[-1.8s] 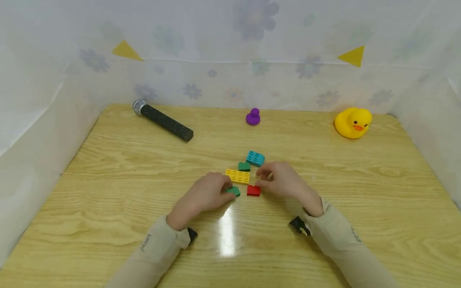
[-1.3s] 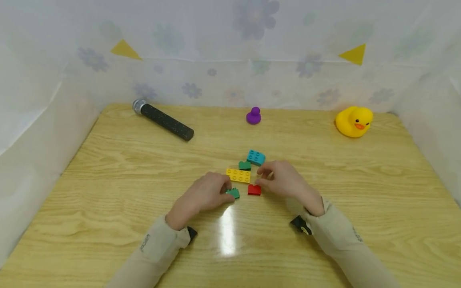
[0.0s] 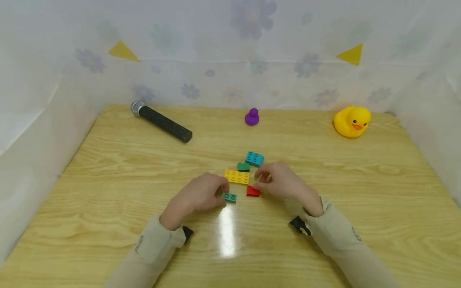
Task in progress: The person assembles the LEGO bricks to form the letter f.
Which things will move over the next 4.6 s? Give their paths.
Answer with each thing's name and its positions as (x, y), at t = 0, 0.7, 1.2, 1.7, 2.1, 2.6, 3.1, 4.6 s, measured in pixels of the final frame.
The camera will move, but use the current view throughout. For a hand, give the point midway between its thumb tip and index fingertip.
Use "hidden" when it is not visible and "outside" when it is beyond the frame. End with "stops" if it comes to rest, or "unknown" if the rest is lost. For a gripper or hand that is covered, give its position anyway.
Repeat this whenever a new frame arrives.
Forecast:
small red brick: (253, 192) (253, 191) (255, 191) (258, 188) (256, 179) (255, 173) (248, 183) (236, 191)
right hand: (257, 182) (255, 192) (257, 193) (259, 191) (258, 181) (257, 175) (252, 184) (240, 195)

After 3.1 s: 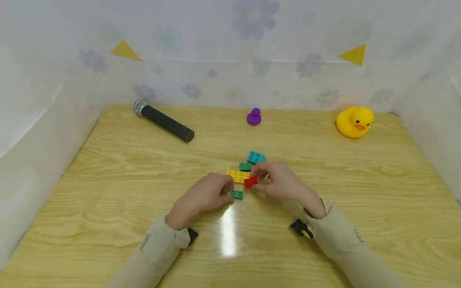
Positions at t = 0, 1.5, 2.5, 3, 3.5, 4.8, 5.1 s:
small red brick: (251, 182) (239, 191) (239, 193) (239, 193) (240, 193) (235, 194) (235, 193)
right hand: (254, 184) (242, 195) (242, 196) (242, 197) (244, 201) (247, 187) (249, 183)

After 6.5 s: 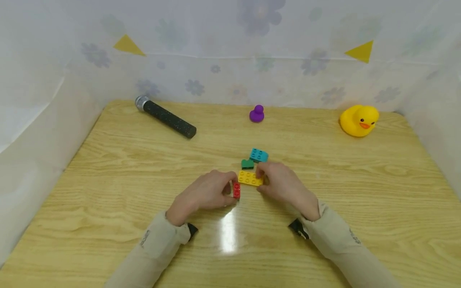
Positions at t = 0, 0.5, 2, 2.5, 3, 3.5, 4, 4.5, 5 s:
long yellow brick: (250, 178) (251, 180) (248, 166) (243, 183) (240, 186) (240, 187) (241, 185) stops
right hand: (259, 185) (258, 183) (255, 170) (247, 184) (245, 188) (245, 188) (247, 186) stops

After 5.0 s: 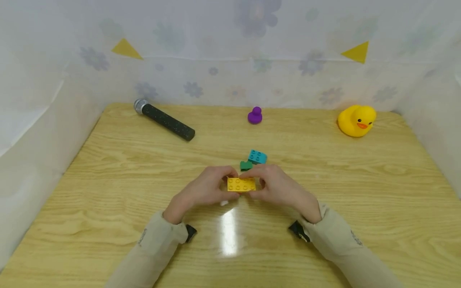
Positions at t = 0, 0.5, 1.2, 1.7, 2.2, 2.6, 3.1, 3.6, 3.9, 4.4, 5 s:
small green brick: (246, 166) (246, 166) (246, 166) (244, 165) (243, 166) (244, 170) (247, 174) (246, 172) (249, 171) (255, 159) (256, 160)
right hand: (247, 185) (244, 187) (246, 165) (246, 163) (246, 166) (247, 171) (249, 174) (247, 177) (252, 175) (255, 163) (256, 162)

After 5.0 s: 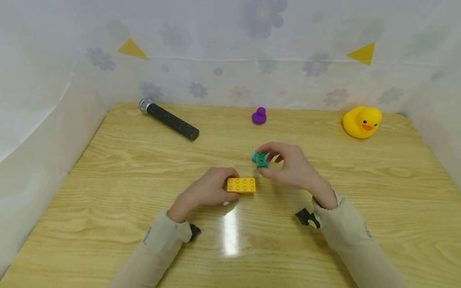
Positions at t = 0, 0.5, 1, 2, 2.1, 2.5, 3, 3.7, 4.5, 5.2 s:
small green brick: (261, 160) (247, 172) (239, 180) stops
right hand: (260, 162) (248, 175) (239, 182) (239, 185) (239, 186) (239, 186) (238, 186) (246, 173) (263, 159) (267, 164)

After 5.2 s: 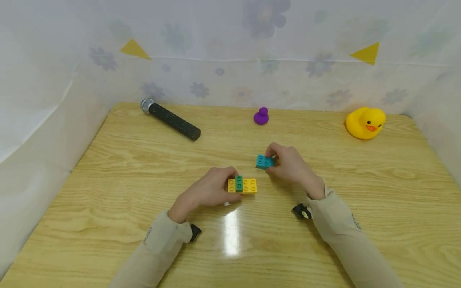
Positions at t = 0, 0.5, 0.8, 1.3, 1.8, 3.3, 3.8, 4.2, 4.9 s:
long yellow brick: (243, 186) (244, 186) (244, 186) (244, 186) (244, 187) (234, 187) (235, 187) (237, 184) (238, 176)
turquoise brick: (265, 162) (265, 162) (264, 153) (259, 155) (253, 166) (248, 179) (248, 180) (251, 177) (250, 168)
left hand: (243, 189) (243, 189) (243, 190) (243, 190) (243, 190) (244, 190) (245, 190) (245, 187) (241, 177)
right hand: (269, 164) (269, 161) (267, 155) (261, 157) (255, 168) (246, 181) (246, 181) (249, 178) (259, 170)

